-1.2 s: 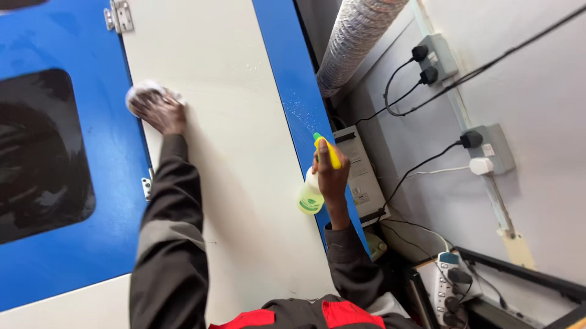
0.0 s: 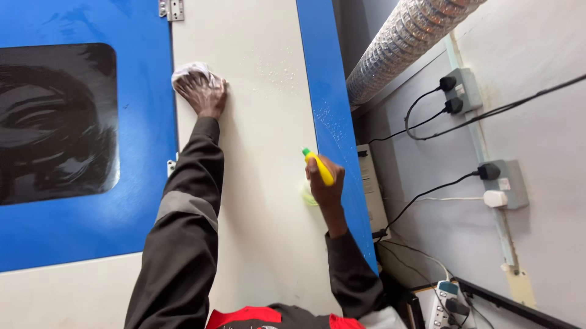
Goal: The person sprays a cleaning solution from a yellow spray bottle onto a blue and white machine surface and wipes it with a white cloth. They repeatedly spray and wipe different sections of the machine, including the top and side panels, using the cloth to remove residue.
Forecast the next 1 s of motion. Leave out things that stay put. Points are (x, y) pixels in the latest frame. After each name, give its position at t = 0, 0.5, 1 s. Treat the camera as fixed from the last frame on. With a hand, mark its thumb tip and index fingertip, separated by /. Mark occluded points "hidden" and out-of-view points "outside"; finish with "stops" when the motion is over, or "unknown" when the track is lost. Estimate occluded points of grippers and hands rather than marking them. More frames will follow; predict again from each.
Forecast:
white cloth: (194, 77) (339, 143) (347, 99)
spray bottle with yellow trigger head: (317, 176) (315, 174) (342, 231)
left hand: (233, 72)/(197, 63) (342, 160)/(351, 155) (354, 127)/(360, 108)
right hand: (312, 160)/(311, 179) (326, 165)/(315, 172) (351, 239)/(340, 225)

